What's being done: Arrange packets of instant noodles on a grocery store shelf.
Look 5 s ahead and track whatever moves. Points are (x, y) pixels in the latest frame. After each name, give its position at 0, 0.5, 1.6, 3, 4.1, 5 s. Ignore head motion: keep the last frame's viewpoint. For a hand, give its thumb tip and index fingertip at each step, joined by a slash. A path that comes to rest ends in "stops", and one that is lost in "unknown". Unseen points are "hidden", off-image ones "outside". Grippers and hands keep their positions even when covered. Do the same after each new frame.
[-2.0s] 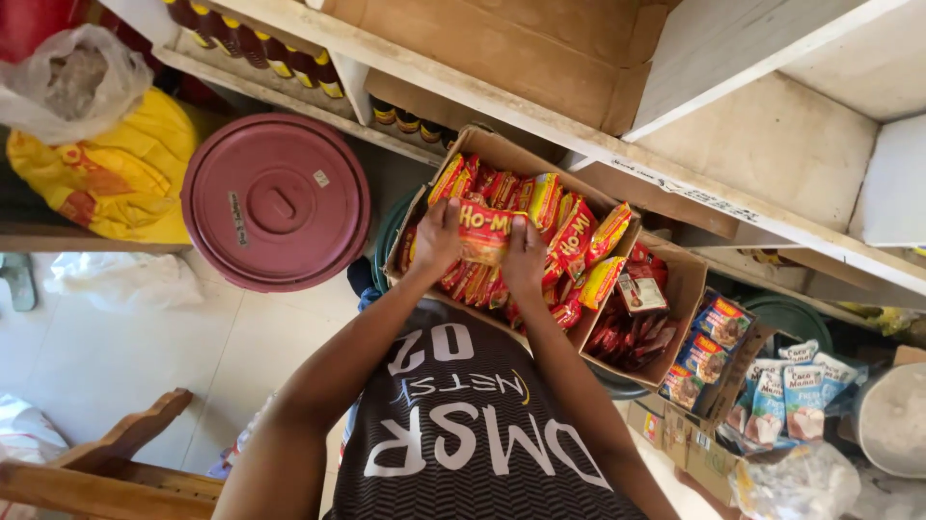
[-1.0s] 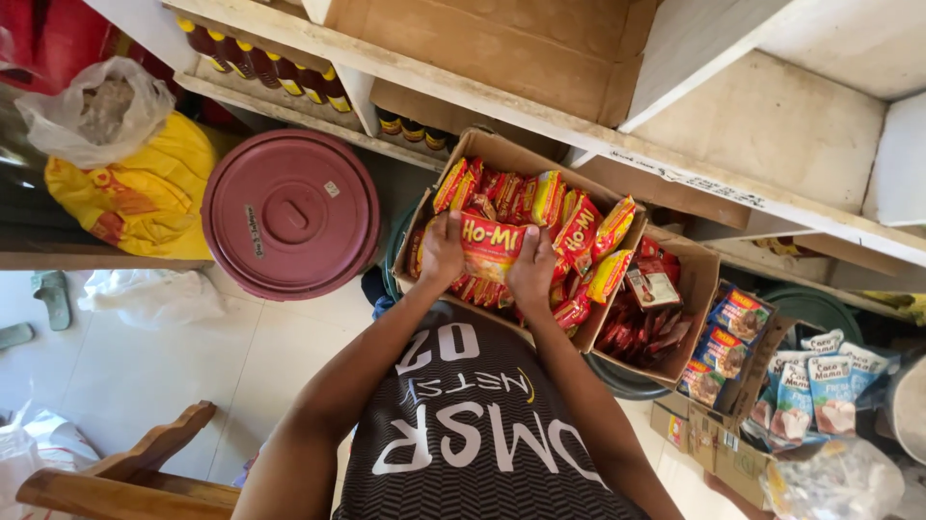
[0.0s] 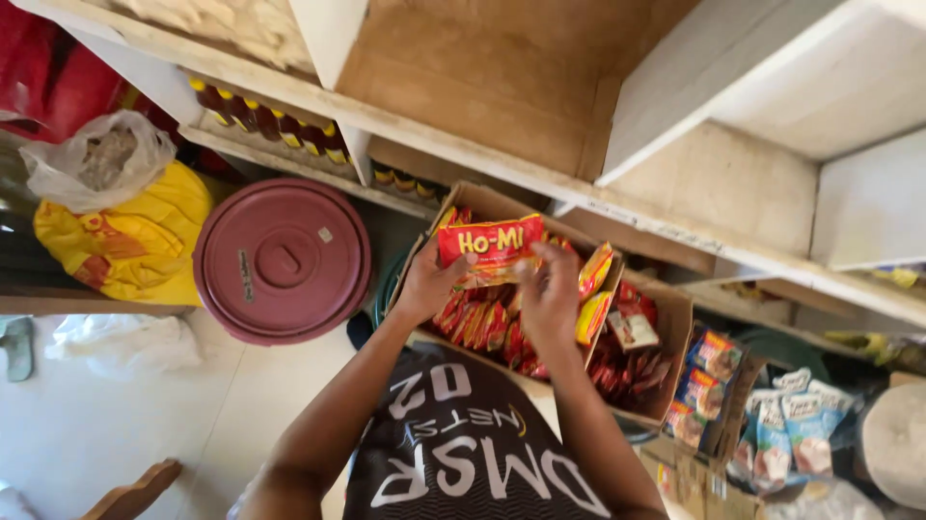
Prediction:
red Ho-Mi noodle packet: (491, 250) (492, 145) hidden outside hidden hidden
left hand: (469, 255)/(467, 240) (450, 160)/(452, 125) unknown
right hand: (531, 260)/(542, 250) (513, 194)/(539, 154) unknown

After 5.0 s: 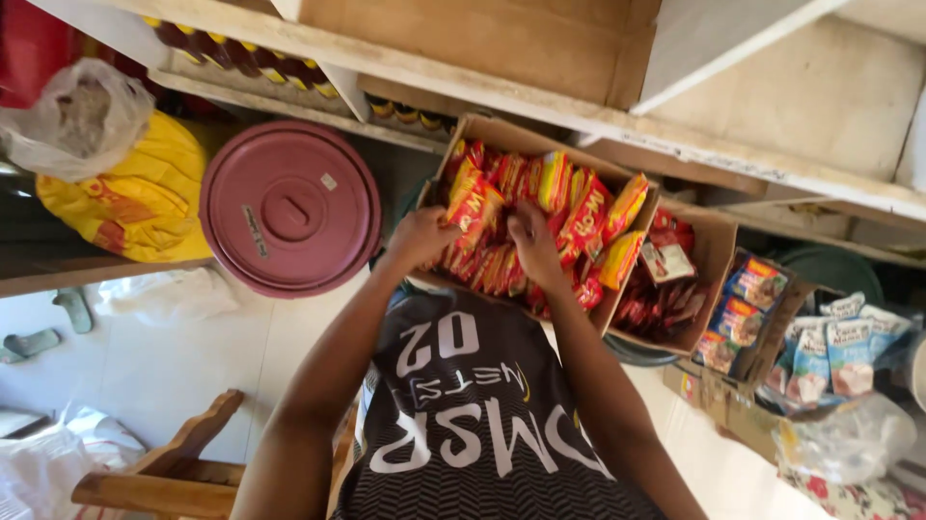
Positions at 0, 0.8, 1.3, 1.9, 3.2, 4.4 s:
red Ho-Mi noodle packet: (472, 207) (498, 222) (503, 229) (502, 234) (502, 212) hidden
left hand: (458, 228)/(440, 224) (469, 185)/(471, 194) (466, 192)/(464, 204) (466, 196)/(467, 205) (485, 217)/(484, 198) unknown
right hand: (513, 223)/(517, 218) (537, 198)/(522, 209) (553, 203)/(538, 218) (549, 207)/(532, 218) (555, 209)/(558, 200) unknown

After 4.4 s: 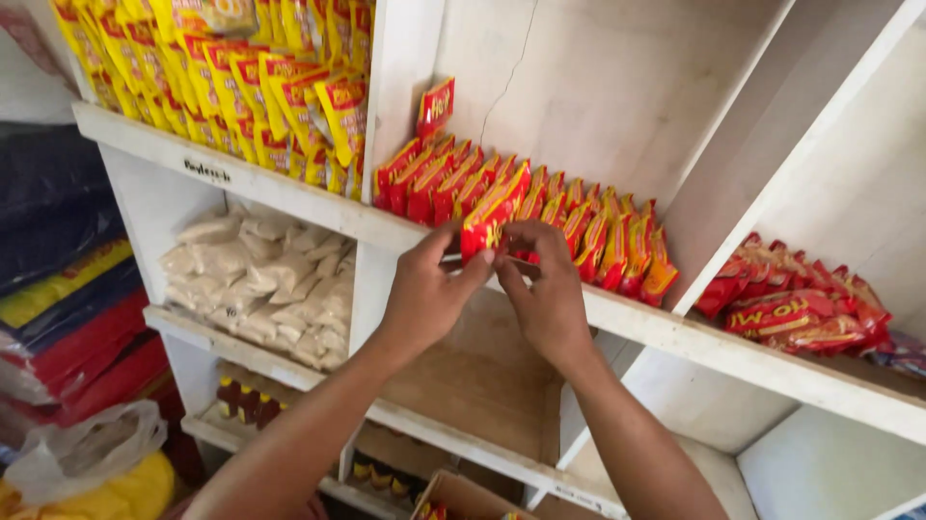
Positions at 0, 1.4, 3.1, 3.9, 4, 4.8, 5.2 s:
red Ho-Mi noodle packet: (495, 211) (449, 113) hidden hidden hidden hidden hidden
left hand: (490, 255)/(486, 230) (445, 139)/(433, 137) outside outside outside outside outside
right hand: (500, 260)/(510, 230) (455, 135)/(457, 127) outside outside outside outside outside

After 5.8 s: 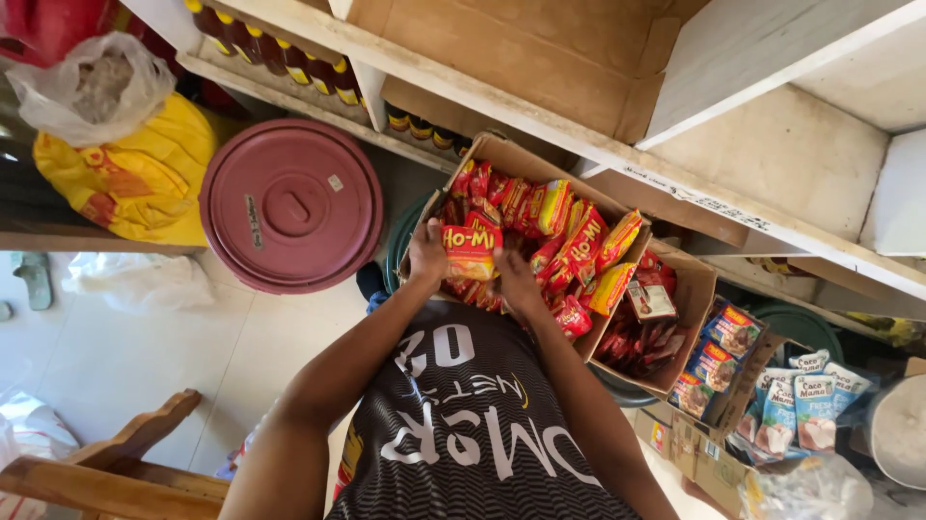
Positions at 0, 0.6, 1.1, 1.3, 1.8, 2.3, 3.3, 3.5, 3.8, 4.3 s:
red Ho-Mi noodle packet: (470, 251) (489, 255) (478, 251) (488, 254) (494, 245) (497, 244) (489, 219) (508, 183) (536, 129) outside
left hand: (436, 221)/(443, 227) (461, 219)/(458, 226) (446, 209)/(444, 211) (454, 213)/(456, 223) (455, 209)/(457, 222) (463, 214)/(464, 223) (482, 230)/(475, 220) (493, 202)/(487, 187) (513, 166)/(506, 119) (583, 73)/outside
right hand: (499, 250)/(494, 262) (530, 236)/(510, 246) (514, 236)/(504, 251) (528, 229)/(503, 253) (542, 229)/(521, 243) (542, 228)/(533, 241) (512, 243)/(529, 224) (503, 230)/(521, 199) (531, 198)/(562, 158) (622, 113)/(730, 3)

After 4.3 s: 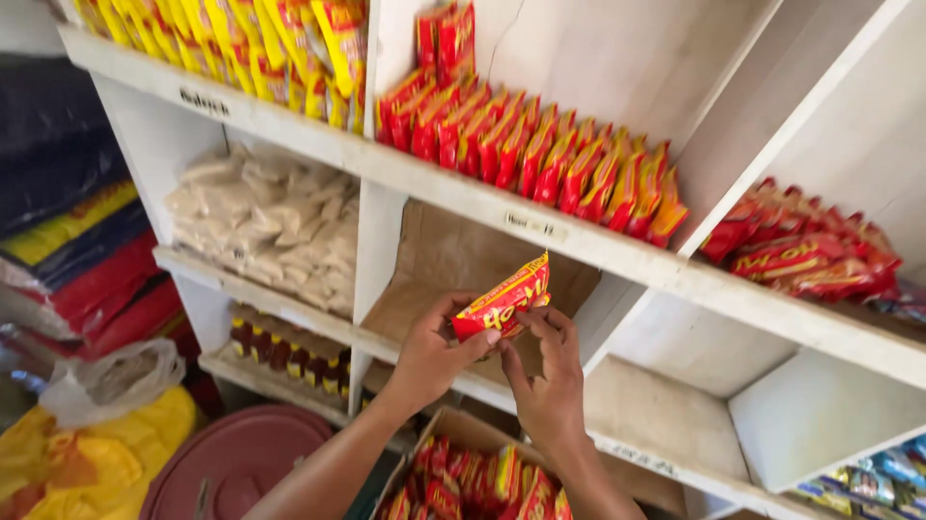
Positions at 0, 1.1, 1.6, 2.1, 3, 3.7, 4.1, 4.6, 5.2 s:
red Ho-Mi noodle packet: (502, 303) (496, 53) (486, 55) (485, 49) (476, 75) hidden hidden hidden hidden
red Ho-Mi noodle packet: (494, 449) (494, 449) (494, 449) (494, 449) (494, 449) (494, 449) (494, 449) (494, 449) (473, 444)
left hand: (490, 334)/(484, 301) (502, 73)/(477, 51) (486, 68)/(463, 52) (474, 68)/(462, 59) (464, 140)/(462, 143) outside (402, 511)/(398, 519) outside (413, 501)/outside
right hand: (505, 349)/(526, 316) (506, 98)/(517, 70) (492, 78)/(496, 65) (486, 78)/(495, 59) (503, 85)/(513, 67) unknown

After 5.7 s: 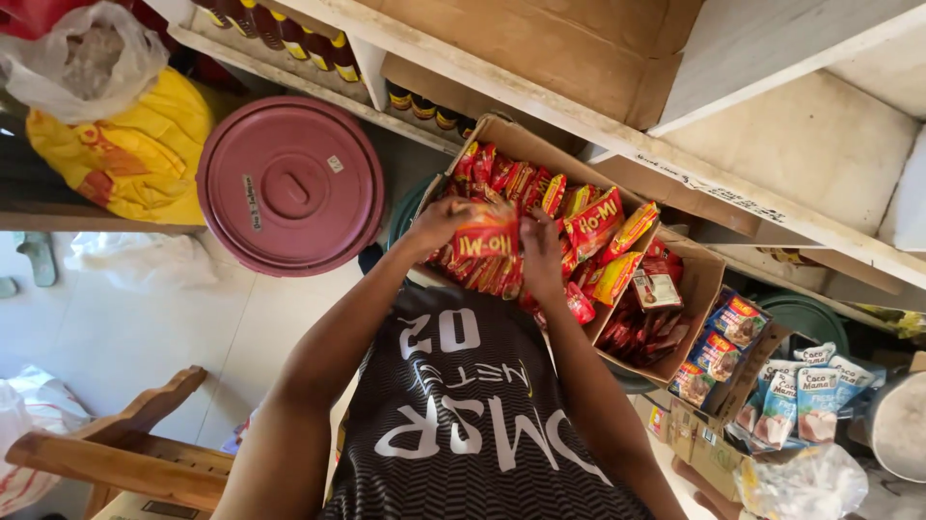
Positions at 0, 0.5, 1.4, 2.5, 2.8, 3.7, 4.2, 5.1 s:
red Ho-Mi noodle packet: (486, 231) (476, 220) (492, 235) (488, 229) (490, 240) (494, 238) (492, 245) (495, 214)
left hand: (473, 208)/(473, 208) (460, 199)/(480, 190) (462, 197)/(472, 208) (443, 189)/(449, 197) (453, 196)/(460, 200) (448, 191)/(453, 195) (451, 195)/(459, 207) (473, 206)/(477, 202)
right hand: (522, 232)/(527, 216) (501, 238)/(512, 219) (542, 225)/(526, 230) (540, 208)/(529, 224) (542, 204)/(533, 224) (548, 214)/(528, 221) (544, 218)/(524, 230) (521, 227)/(525, 215)

